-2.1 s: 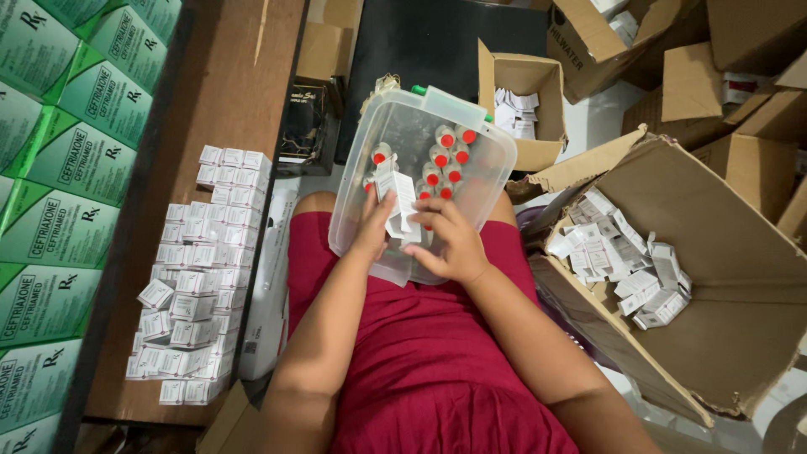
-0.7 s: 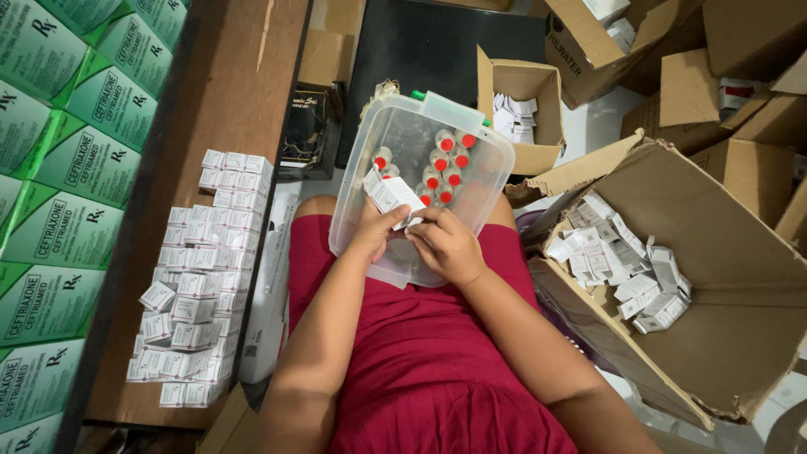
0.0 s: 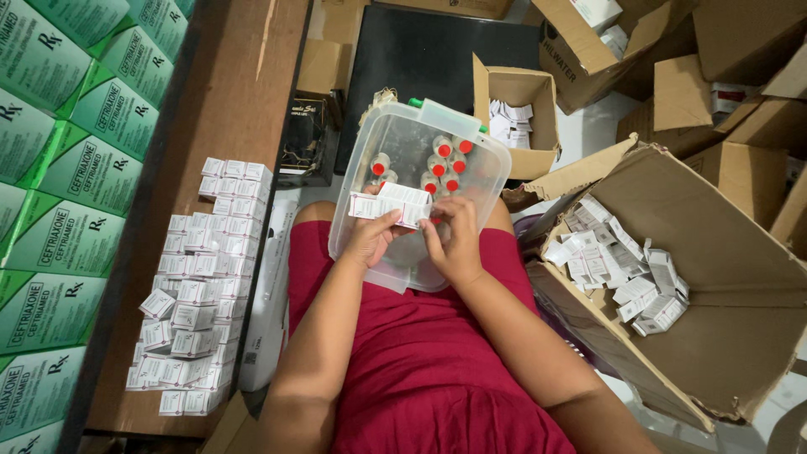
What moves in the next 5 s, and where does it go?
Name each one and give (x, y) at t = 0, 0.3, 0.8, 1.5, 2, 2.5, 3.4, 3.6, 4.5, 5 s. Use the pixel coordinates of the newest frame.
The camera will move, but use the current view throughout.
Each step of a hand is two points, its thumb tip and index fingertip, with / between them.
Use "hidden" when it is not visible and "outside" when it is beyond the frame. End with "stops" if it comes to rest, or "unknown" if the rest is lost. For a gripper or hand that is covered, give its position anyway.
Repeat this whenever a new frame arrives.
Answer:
small white medicine carton: (396, 206) (392, 207) (390, 206) (410, 215) (405, 212) (419, 214) (410, 217) (399, 203) (393, 210) (377, 203)
left hand: (396, 212)/(386, 190) (398, 211)/(386, 190) (398, 210)/(384, 193) (407, 222)/(405, 199) (412, 224)/(394, 210) (421, 227)/(401, 222) (422, 228)/(402, 185) (421, 221)/(393, 186) (411, 219)/(384, 197) (397, 216)/(365, 190)
right hand: (422, 222)/(436, 206) (415, 229)/(424, 208) (414, 229)/(423, 199) (431, 234)/(421, 219) (416, 237)/(416, 219) (414, 232)/(433, 204) (411, 237)/(417, 188) (492, 159)/(502, 135) (513, 116)/(512, 106) (485, 134)/(494, 124)

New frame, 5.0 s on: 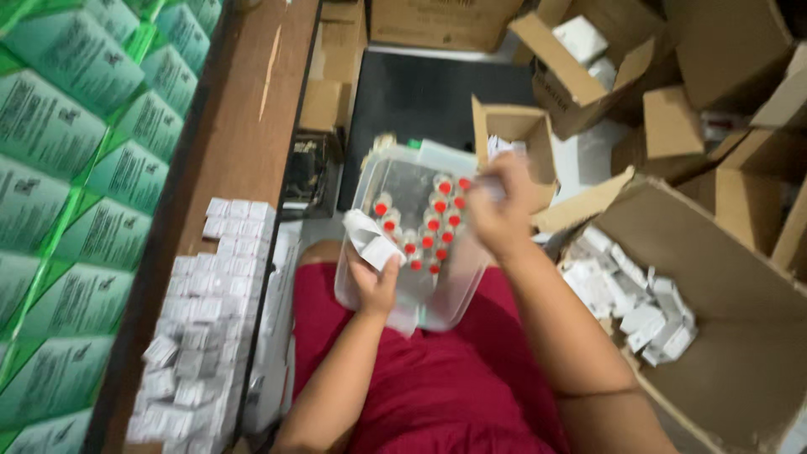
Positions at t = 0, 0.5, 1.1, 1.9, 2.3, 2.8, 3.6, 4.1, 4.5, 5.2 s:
small white medicine carton: (373, 243) (361, 253) (399, 255) (385, 239) (394, 240) (386, 237) (434, 266) (441, 275) (427, 258) (418, 261)
red-capped glass vial: hidden hidden (429, 243) (415, 237) (425, 233) (423, 224) (427, 226) (429, 226) (435, 222) (429, 249)
folded white paper leaflet: (489, 189) hidden hidden hidden hidden (418, 227) (423, 225) (425, 229) (429, 224) (440, 231)
left hand: (394, 256)/(361, 231) (382, 263)/(349, 239) (378, 272)/(410, 236) (366, 251)/(403, 227) (374, 255)/(396, 222) (377, 254)/(394, 218) (441, 292)/(424, 229) (445, 297)/(428, 236) (435, 281)/(412, 239) (428, 268)/(403, 240)
right hand: (477, 180)/(485, 171) (402, 254)/(402, 245) (431, 240)/(436, 230) (431, 233)/(433, 219) (412, 251)/(425, 217) (427, 236)/(446, 209) (429, 234)/(434, 216) (429, 232)/(435, 220) (439, 228)/(447, 216) (429, 269)/(445, 251)

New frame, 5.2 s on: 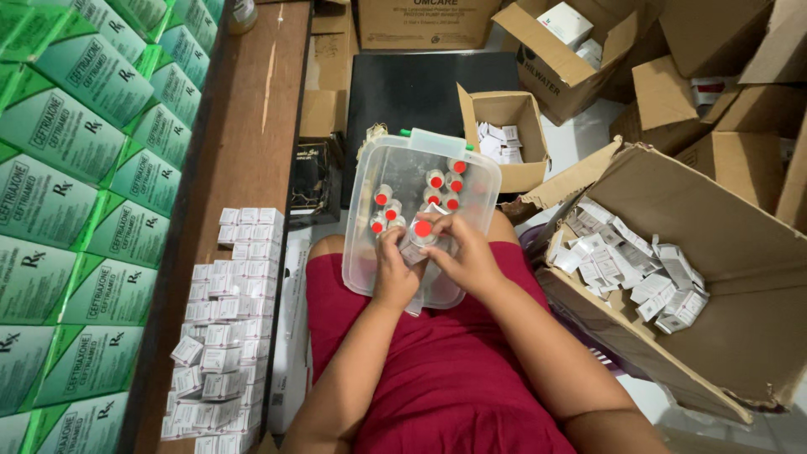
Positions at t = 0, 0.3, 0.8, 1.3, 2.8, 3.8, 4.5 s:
small white medicine carton: (415, 247) (415, 243) (415, 241) (410, 237) (423, 237) (408, 245) (388, 241)
folded white paper leaflet: (432, 214) (432, 212) (420, 228) hidden hidden hidden hidden
left hand: (426, 255)/(400, 229) (426, 254)/(402, 227) (426, 254)/(401, 228) (420, 250)/(397, 224) (425, 257)/(414, 234) (427, 254)/(396, 224) (402, 250)/(378, 233)
right hand: (424, 251)/(437, 233) (424, 246)/(441, 233) (422, 246)/(425, 213) (416, 252)/(422, 218) (437, 227)/(445, 201) (417, 242)/(421, 232) (433, 241)/(439, 231)

